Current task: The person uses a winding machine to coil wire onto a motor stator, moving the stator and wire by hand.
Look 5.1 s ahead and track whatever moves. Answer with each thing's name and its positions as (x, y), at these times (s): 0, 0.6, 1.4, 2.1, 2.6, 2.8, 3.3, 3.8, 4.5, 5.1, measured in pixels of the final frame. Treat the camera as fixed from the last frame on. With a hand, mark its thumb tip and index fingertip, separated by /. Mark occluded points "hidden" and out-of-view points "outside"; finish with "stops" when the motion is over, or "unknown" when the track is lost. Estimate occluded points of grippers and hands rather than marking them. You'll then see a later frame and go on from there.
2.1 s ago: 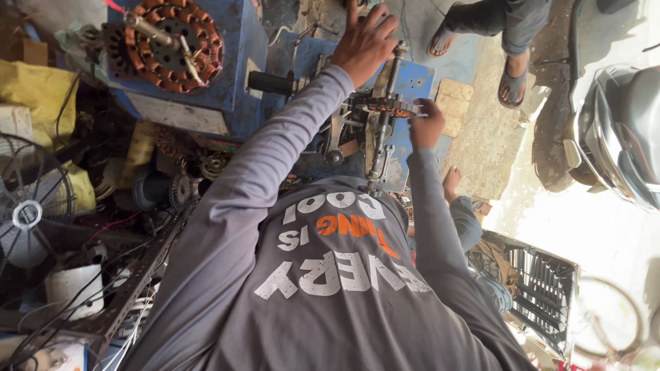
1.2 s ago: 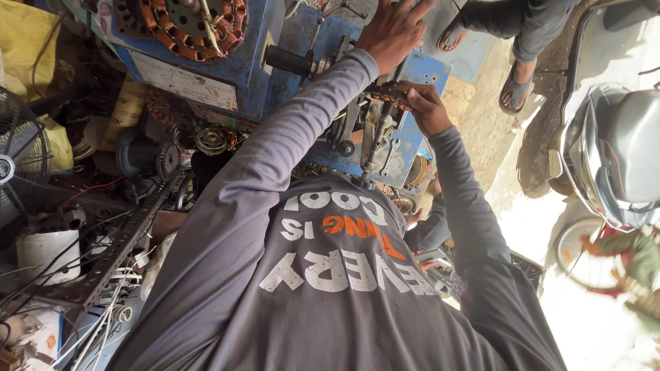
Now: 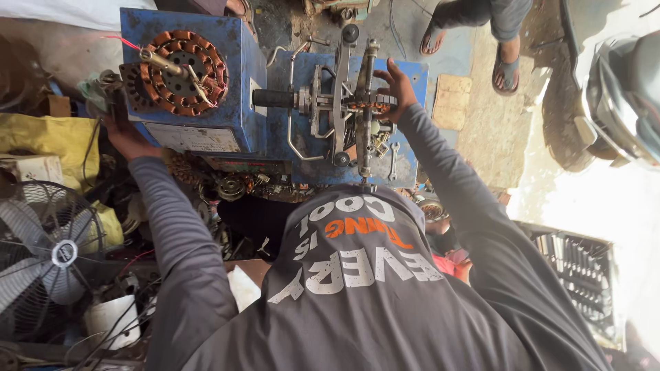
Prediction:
left hand: (100, 114)/(115, 87) (108, 96)/(99, 81) (131, 107)/(127, 107) (269, 161)/(276, 157) (274, 161)/(279, 154) (272, 163)/(276, 159) (146, 165)/(165, 164) (114, 92)/(127, 81) (118, 96)/(130, 82) (116, 97)/(130, 82)
right hand: (392, 60)/(375, 73) (395, 62)/(374, 75) (398, 63)/(377, 74) (386, 63)/(372, 77) (365, 80)/(369, 76) stops

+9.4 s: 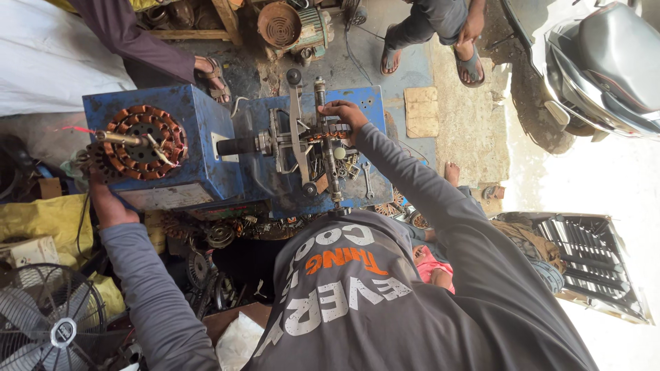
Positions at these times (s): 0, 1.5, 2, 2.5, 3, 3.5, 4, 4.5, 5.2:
copper-wound motor stator on a long steel shaft: (326, 133) (329, 133) (330, 133) (330, 133) (329, 133) (334, 133) (290, 138) (304, 137) (321, 161)
left hand: (94, 171)/(104, 156) (94, 168)/(108, 155) (94, 169)/(109, 154) (94, 169)/(108, 154) (94, 171)/(108, 156) (100, 173)/(109, 157) (118, 199)/(116, 188) (166, 147)/(171, 136) (77, 137)/(92, 123)
right hand: (321, 109)/(323, 108) (322, 108)/(327, 108) (324, 107)/(327, 108) (324, 107)/(327, 108) (324, 106)/(329, 109) (332, 109)/(332, 108) (282, 116)/(285, 114) (302, 114)/(306, 111) (325, 137)/(323, 135)

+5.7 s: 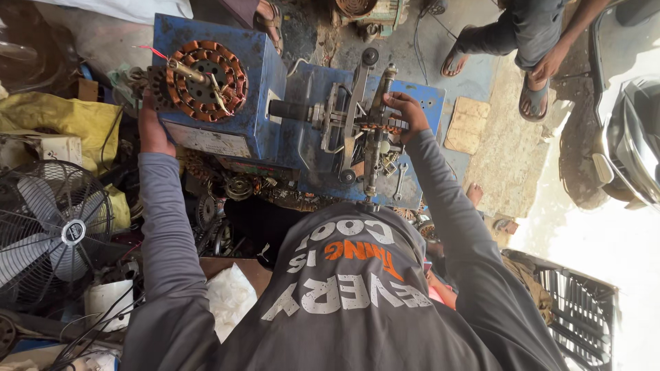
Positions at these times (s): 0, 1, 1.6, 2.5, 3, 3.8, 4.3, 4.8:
copper-wound motor stator on a long steel shaft: (381, 125) (383, 104) (382, 103) (382, 105) (382, 103) (386, 101) (394, 103) (399, 104)
left hand: (146, 93)/(161, 84) (148, 101)/(163, 90) (147, 101)/(160, 89) (147, 103)/(159, 90) (146, 103)/(160, 90) (145, 138)/(126, 135) (345, 96)/(351, 87) (367, 93)/(365, 97)
right hand: (387, 97)/(387, 97) (385, 73)/(384, 75) (386, 73)/(383, 75) (385, 73)/(384, 76) (385, 72)/(384, 75) (375, 122)/(393, 100) (394, 111)/(405, 95) (429, 105)/(423, 95)

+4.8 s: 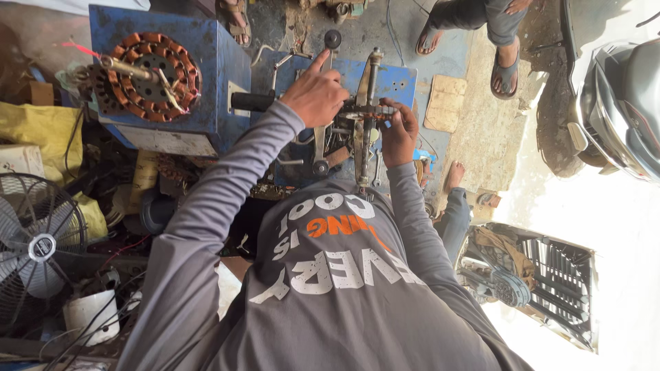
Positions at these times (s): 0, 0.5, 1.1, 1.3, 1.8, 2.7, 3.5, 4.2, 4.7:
left hand: (336, 99)/(334, 102) (364, 144)/(367, 137) (365, 104)/(359, 93) (363, 103)/(358, 95) (368, 87)/(361, 73) (361, 56)/(358, 59) (352, 49)/(347, 52) (348, 57)/(354, 48) (347, 57)/(353, 48)
right hand: (397, 114)/(392, 104) (388, 123)/(391, 116) (361, 144)/(370, 119) (361, 146)/(370, 118) (369, 141)/(376, 121) (401, 106)/(401, 104) (383, 99)/(377, 99) (381, 99)/(375, 97) (369, 97)/(364, 93)

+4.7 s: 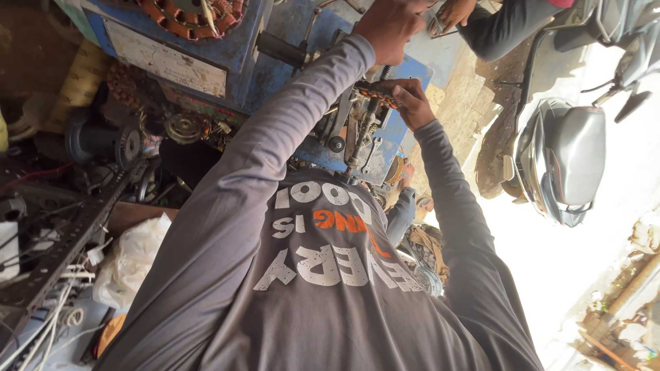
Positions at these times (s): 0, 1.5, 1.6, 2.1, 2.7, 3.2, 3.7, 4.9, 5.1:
left hand: (394, 40)/(405, 33) outside outside (164, 118)/(161, 117) (233, 122)/(249, 121) (237, 127)/(245, 118) (234, 123)/(241, 120) outside outside
right hand: (398, 89)/(391, 83) (427, 58)/(398, 67) (426, 60)/(393, 69) (420, 58)/(392, 69) (422, 60)/(394, 71) (419, 59)/(393, 70) (420, 58)/(394, 69) (407, 64)/(397, 60) (406, 64)/(396, 61)

